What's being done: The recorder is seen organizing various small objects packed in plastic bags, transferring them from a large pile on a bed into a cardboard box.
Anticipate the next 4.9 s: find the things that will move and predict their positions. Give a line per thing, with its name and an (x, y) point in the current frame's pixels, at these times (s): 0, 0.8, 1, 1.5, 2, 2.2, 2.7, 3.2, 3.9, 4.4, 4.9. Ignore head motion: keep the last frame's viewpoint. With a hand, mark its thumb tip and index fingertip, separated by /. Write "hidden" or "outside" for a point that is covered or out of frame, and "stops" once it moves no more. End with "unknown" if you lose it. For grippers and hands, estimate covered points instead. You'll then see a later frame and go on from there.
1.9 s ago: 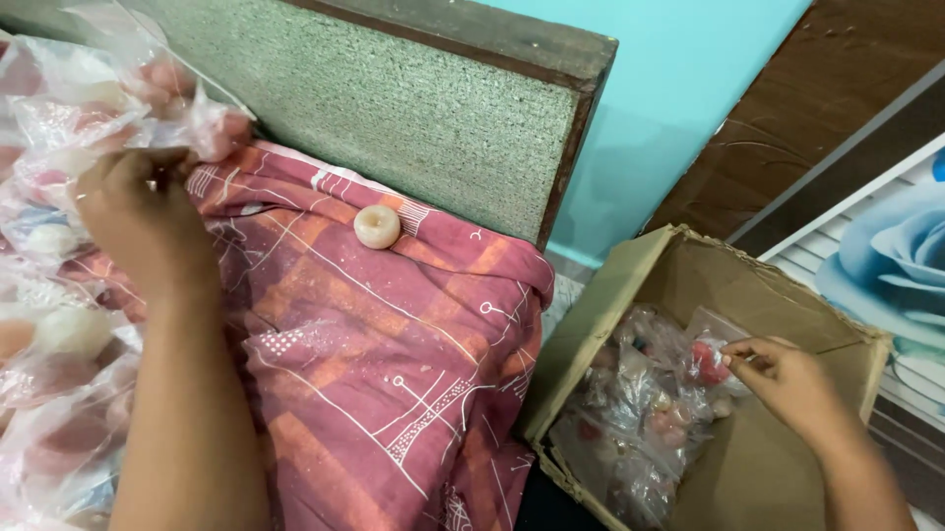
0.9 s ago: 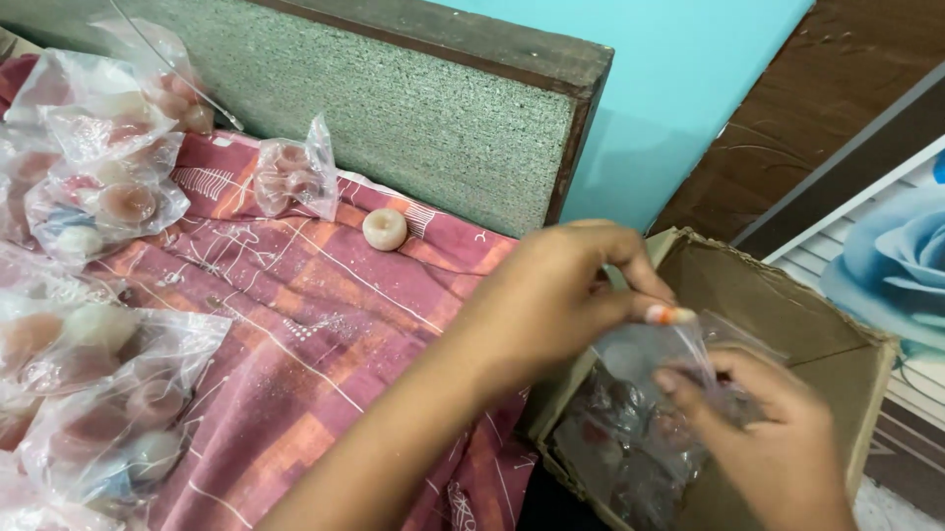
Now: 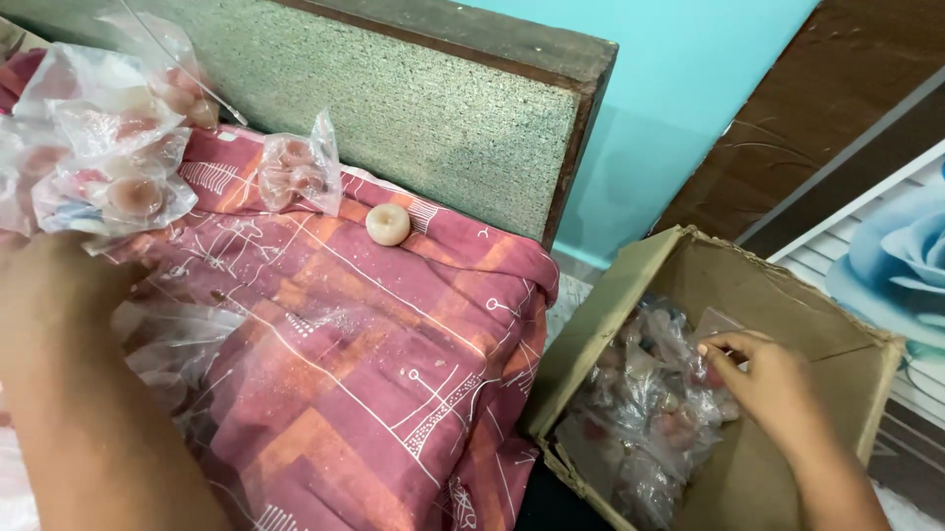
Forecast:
clear bag of pale pink pieces: hidden hidden (337, 199) (688, 306) (669, 391) (685, 386) (668, 411) (661, 414) hidden hidden hidden
clear bag of mauve round pieces: (177, 354) (177, 354) (177, 354) (177, 354) (177, 354) (177, 354) (161, 371) (184, 328) (635, 385) (647, 425) (614, 439)
clear bag with white and pink pieces: (103, 321) (103, 321) (103, 321) (103, 321) (103, 321) (103, 321) (103, 321) (103, 321) (103, 321) (175, 265) (210, 237)
right hand: (707, 354)/(710, 345) (701, 341)/(701, 332) (673, 345)/(667, 331) (619, 441)/(692, 300) (688, 379)/(677, 336) (738, 373)/(723, 352) (715, 412)/(705, 397) (711, 377)/(701, 365) (697, 373)/(687, 367) (675, 413)/(673, 410) (601, 470)/(594, 453)

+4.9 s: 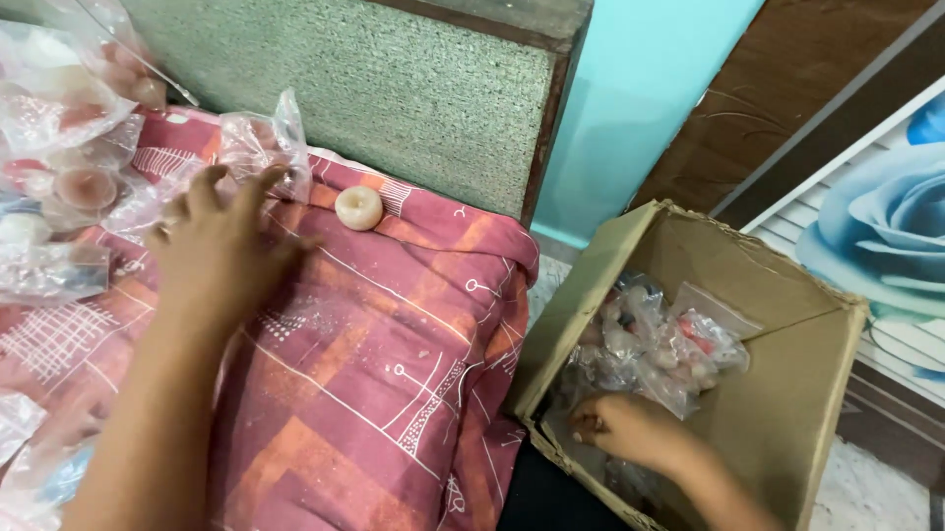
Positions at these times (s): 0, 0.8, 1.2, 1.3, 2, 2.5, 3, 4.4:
clear bag with white and pink pieces: (155, 214) (366, 173) (609, 336) (606, 329) (617, 370) (596, 367) (593, 370) hidden
flat clear bag with blue and pink pieces: (53, 273) (53, 273) (53, 273) (53, 273) (53, 273) (39, 200) (33, 169) (628, 320)
left hand: (314, 239)/(269, 172) (371, 184)/(361, 133) (590, 322)/(596, 285) (573, 305)/(577, 278) (279, 160)/(287, 123) (169, 255)/(46, 192) (56, 195)/(37, 165) (584, 358)/(582, 320)
right hand: (581, 438)/(575, 423) (619, 348)/(605, 307) (650, 324)/(628, 307) (651, 321)/(628, 307) (642, 364)/(641, 356) (601, 379)/(590, 366) (609, 357)/(604, 344) (673, 311)/(662, 302)

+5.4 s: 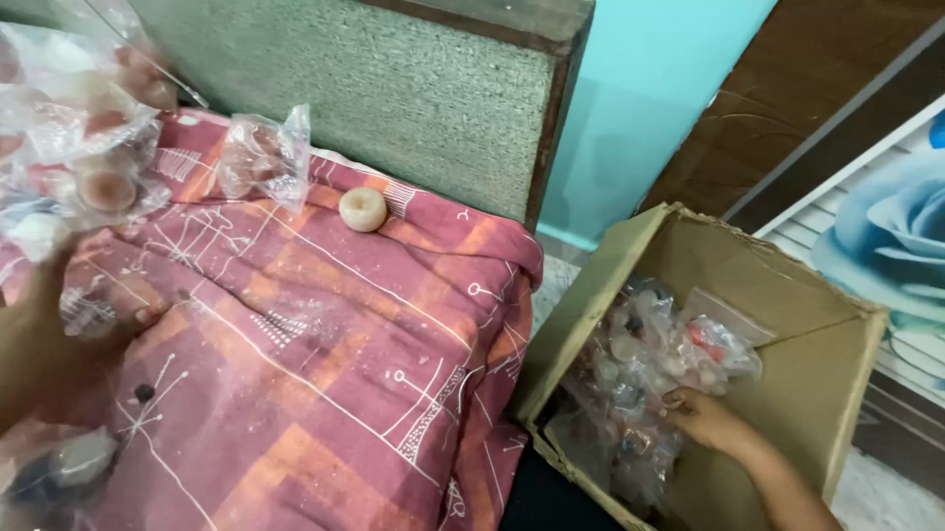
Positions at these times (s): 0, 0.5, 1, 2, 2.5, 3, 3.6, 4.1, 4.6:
clear bag with cream and dark pink pieces: hidden hidden hidden (650, 385) (652, 447) (659, 463) (659, 463) (659, 463) hidden
clear bag with blue and white pieces: (62, 465) (62, 465) (62, 465) (62, 465) (62, 465) (375, 419) (632, 381) (675, 376) (660, 463)
small clear bag with white piece: hidden hidden hidden hidden hidden hidden (553, 400) (550, 370) (553, 370)
right hand: (663, 418)/(664, 403) (667, 409)/(666, 393) (651, 359)/(637, 326) (673, 393)/(649, 349) (658, 441)/(651, 413) (648, 412)/(642, 388) (699, 403)/(637, 315) (695, 386)/(701, 304) (688, 459)/(673, 392)

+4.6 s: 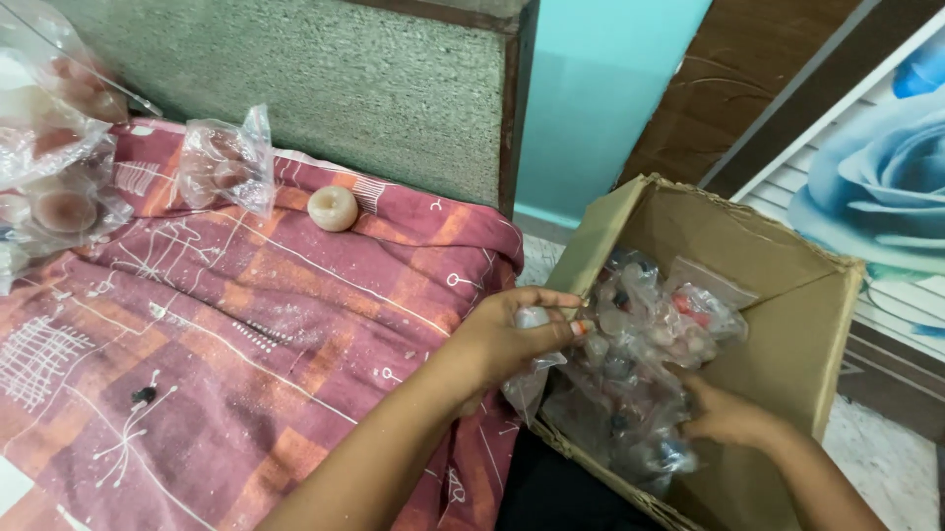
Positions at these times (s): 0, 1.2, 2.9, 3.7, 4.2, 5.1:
clear bag with blue and white pieces: (653, 435) (637, 451) stops
small clear bag with white piece: (534, 354) (655, 372) (654, 366) hidden hidden hidden
clear bag with large pink and cream pieces: hidden hidden (57, 183) (301, 264) (447, 297) (415, 308)
clear bag with red and cream pieces: hidden hidden hidden (250, 346) (452, 372) (481, 355)
clear bag with brownish round pieces: (65, 209) (65, 209) (143, 198) (199, 225) (235, 242) (235, 242)
clear zip bag with reddish pieces: (47, 145) (47, 145) (117, 123) (122, 172) stops
left hand: (583, 328)/(578, 309) (530, 275)/(535, 266) (82, 224)/(27, 162) (238, 315)/(231, 271) (443, 329)/(449, 295) (483, 343)/(467, 325)
right hand: (680, 429)/(663, 365) (681, 372)/(685, 369) (677, 392)/(679, 383) (661, 388)/(662, 377) (576, 382)/(555, 349) (503, 347)/(511, 322)

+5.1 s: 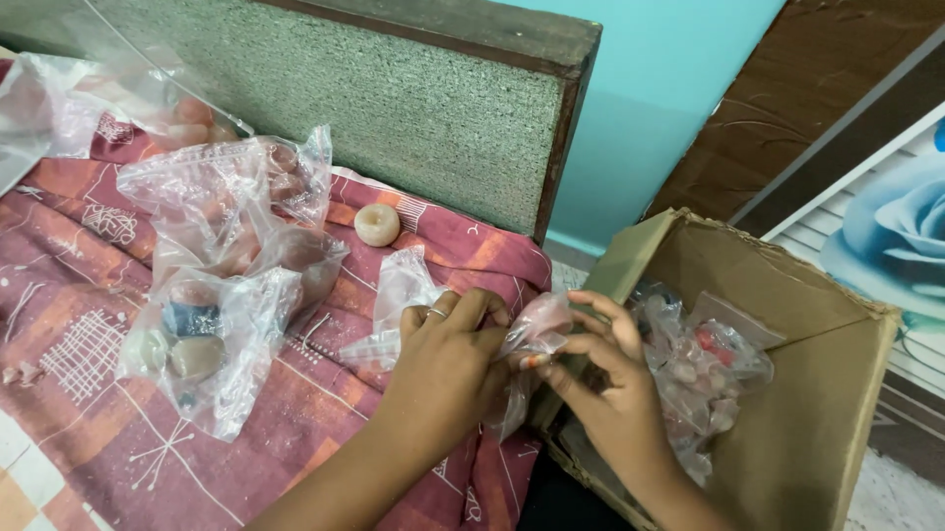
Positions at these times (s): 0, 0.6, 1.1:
clear bag with red and cream pieces: (520, 376) (651, 396) (677, 374)
right hand: (541, 370)/(549, 346) (650, 365)/(649, 355) (702, 368)/(694, 346)

